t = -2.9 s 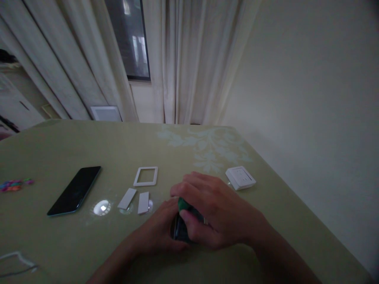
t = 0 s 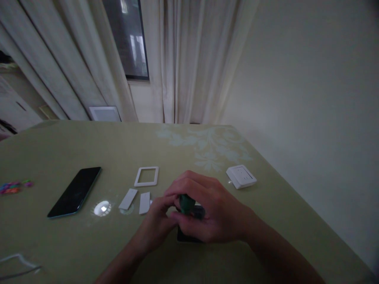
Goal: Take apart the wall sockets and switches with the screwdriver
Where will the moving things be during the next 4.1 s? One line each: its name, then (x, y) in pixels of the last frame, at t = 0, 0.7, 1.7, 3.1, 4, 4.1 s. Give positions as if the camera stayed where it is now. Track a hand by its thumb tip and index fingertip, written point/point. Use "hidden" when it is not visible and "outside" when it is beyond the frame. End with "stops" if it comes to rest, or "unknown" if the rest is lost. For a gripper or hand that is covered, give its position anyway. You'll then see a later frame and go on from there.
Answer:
green-handled screwdriver: (186, 204) (189, 197) (203, 190) (224, 195) (229, 197) (229, 197)
left hand: (186, 212)/(183, 216) (186, 215)/(182, 216) (185, 246)/(193, 210) (185, 243)/(190, 211) (186, 243)/(193, 209) (184, 241)/(192, 209)
right hand: (175, 215)/(166, 203) (177, 205)/(170, 194) (190, 196)/(186, 174) (229, 173)/(230, 172) (239, 179)/(241, 172) (239, 179)/(241, 172)

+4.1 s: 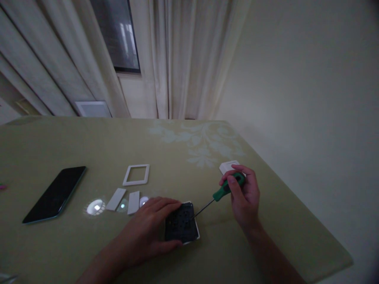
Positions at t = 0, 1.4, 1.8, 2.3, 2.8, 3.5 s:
green-handled screwdriver: (220, 194) (222, 204) (232, 191) (221, 191) (216, 193) (213, 192)
black switch module: (181, 223) (182, 220) (181, 219) (170, 195) (149, 184) (141, 187)
white mounting box: (197, 233) (195, 233) (181, 225) stops
left hand: (175, 239)/(183, 206) (179, 232)/(180, 207) (181, 234)/(178, 206) (167, 206)/(165, 185) (138, 182)/(156, 171) (128, 182)/(141, 172)
right hand: (230, 175)/(233, 168) (234, 206)/(247, 182) (250, 183)/(259, 169) (226, 168)/(229, 166) (219, 170)/(220, 168) (216, 171)/(218, 169)

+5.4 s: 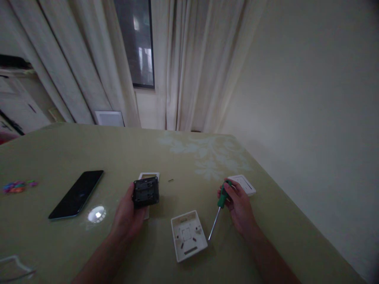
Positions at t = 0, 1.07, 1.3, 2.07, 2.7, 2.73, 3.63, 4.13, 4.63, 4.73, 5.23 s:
black switch module: hidden (151, 194) (152, 194) (144, 189) (146, 193) (145, 193) (192, 222) (158, 189) (129, 179) (129, 179) (125, 179)

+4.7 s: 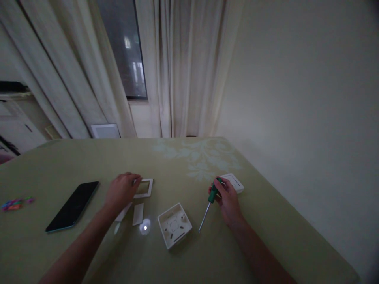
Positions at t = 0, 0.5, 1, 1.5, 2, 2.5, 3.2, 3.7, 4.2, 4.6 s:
green-handled screwdriver: (211, 200) (212, 199) (212, 201) (211, 205) (207, 208) (208, 206) (210, 205) (228, 207) (228, 211) (227, 211)
black switch module: (122, 187) (118, 187) (118, 187) (118, 187) (118, 187) (118, 187) (118, 187) (118, 187) (123, 179) (125, 182)
white mounting box: (175, 226) (175, 226) (175, 226) (175, 226) (175, 226) (175, 226) (153, 193) (145, 192) stops
white rocker cover: (138, 214) (138, 214) (138, 214) (138, 215) (136, 202) (134, 196) stops
left hand: (136, 178)/(137, 178) (154, 183)/(152, 177) (152, 181)/(150, 175) (136, 223)/(142, 204) (134, 208)/(141, 201) (145, 211)/(151, 203) (149, 205)/(160, 200) (143, 204)/(150, 198) (114, 187)/(124, 177) (117, 190)/(124, 181)
right hand: (215, 180)/(217, 179) (216, 178)/(218, 178) (216, 179)/(218, 179) (213, 182)/(214, 180) (208, 184)/(210, 183) (210, 183)/(211, 182) (213, 181)/(214, 180) (223, 176)/(223, 182) stops

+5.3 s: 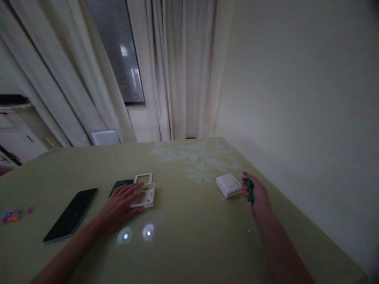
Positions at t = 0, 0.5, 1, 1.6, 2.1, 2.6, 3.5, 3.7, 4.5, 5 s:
green-handled screwdriver: (251, 201) (249, 207) (223, 224) (221, 217) (220, 219) (194, 198) (172, 201) (175, 196) (177, 202) (168, 198)
white mounting box: (144, 196) (141, 196) (137, 195) stops
white wall socket: (229, 185) (225, 185) (177, 219) (172, 223) (172, 223) (173, 232) (171, 234) stops
white socket cover frame: (229, 183) (226, 183) (177, 217) (173, 187) (172, 182) (171, 176) stops
left hand: (140, 206)/(145, 193) (136, 203)/(138, 194) (182, 227)/(179, 199) (179, 180)/(179, 172) unknown
right hand: (245, 170)/(244, 174) (230, 180)/(230, 179) (197, 197)/(197, 196) (205, 187)/(205, 188) (204, 188)/(205, 189) (196, 168)/(198, 177) (158, 203)/(163, 208) (162, 195)/(176, 199) (165, 204)/(174, 204) (168, 207)/(150, 199)

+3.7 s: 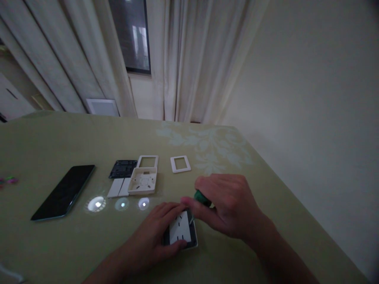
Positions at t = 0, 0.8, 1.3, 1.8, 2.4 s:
green-handled screwdriver: (201, 200) (203, 207) (199, 207) (205, 207) (192, 231)
right hand: (186, 196)/(201, 202) (189, 210)/(197, 206) (197, 218)/(173, 205) (191, 197)/(206, 197) (193, 234)/(195, 225)

